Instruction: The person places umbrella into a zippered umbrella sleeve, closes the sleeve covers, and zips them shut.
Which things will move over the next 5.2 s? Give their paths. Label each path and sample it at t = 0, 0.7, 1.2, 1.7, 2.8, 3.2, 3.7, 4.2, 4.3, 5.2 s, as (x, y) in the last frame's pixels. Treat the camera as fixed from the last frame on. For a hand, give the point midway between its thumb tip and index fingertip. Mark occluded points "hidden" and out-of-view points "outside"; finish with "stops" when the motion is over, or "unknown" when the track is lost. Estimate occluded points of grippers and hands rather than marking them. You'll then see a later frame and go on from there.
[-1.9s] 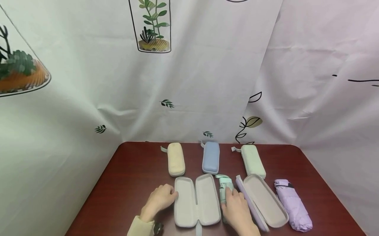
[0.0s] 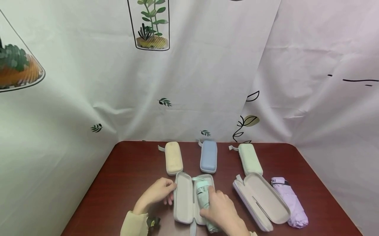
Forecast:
right hand: (205, 203) (203, 197) (202, 196) (202, 193) (201, 194) (203, 195) (204, 195) (208, 194) (211, 191) (217, 197)

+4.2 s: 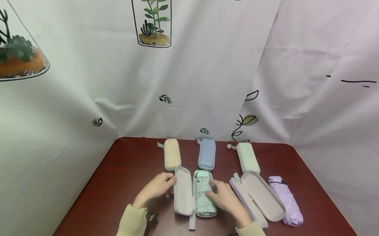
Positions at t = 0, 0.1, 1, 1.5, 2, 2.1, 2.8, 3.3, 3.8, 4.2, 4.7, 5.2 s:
pale green zippered umbrella case: (195, 192) (195, 192) (196, 191) (200, 191) (205, 192) stops
left hand: (170, 185) (170, 185) (171, 183) (183, 177) (196, 186) (198, 188) (203, 191) (200, 189) (196, 186) (196, 187) (188, 203) (187, 201)
right hand: (205, 190) (208, 187) (214, 193) (214, 193) (214, 193) (215, 193) (211, 190) (209, 191) (203, 185) (197, 188) stops

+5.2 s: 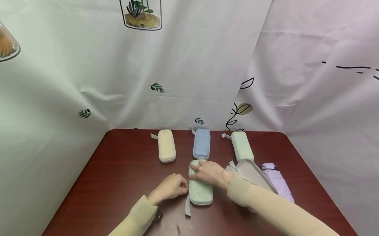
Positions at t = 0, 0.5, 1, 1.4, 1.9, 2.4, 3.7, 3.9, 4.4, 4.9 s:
left hand: (182, 194) (181, 188) (181, 188) (177, 182) (175, 179) (171, 176) (169, 177) (169, 177) (169, 178) (172, 180)

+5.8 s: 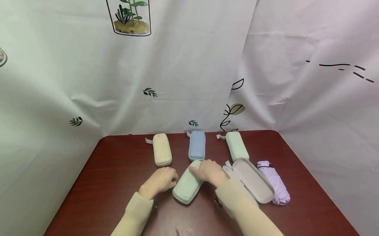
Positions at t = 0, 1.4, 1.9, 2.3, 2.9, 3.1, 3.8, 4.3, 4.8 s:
pale green zippered umbrella case: (191, 182) (195, 190) (194, 189) (195, 188) (194, 185) (194, 185) (195, 183) (192, 181) (191, 179)
left hand: (170, 185) (170, 181) (167, 181) (167, 180) (167, 177) (169, 177) (166, 181) stops
right hand: (195, 170) (184, 176) (186, 185) (187, 187) (187, 185) (186, 185) (186, 186) (185, 187) (184, 181)

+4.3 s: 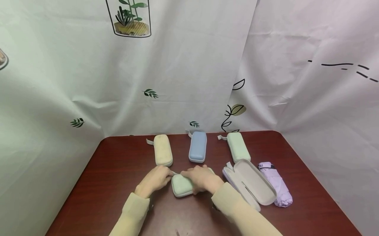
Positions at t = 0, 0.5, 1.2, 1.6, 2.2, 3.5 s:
left hand: (169, 181) (168, 182) (167, 182) (168, 181) (163, 184) (188, 164)
right hand: (185, 189) (185, 182) (187, 180) (187, 180) (185, 183) (242, 166)

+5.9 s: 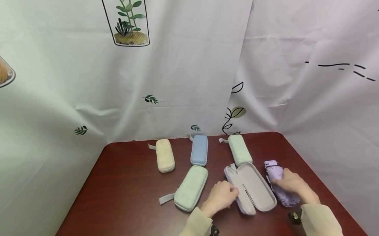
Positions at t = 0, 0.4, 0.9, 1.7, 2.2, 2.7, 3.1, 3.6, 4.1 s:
lilac folded umbrella: (282, 184) (278, 177) (261, 174) (255, 187) (255, 189) (255, 188) (257, 190) stops
right hand: (278, 180) (275, 173) (259, 173) (252, 184) (253, 184) (254, 184) (254, 186) stops

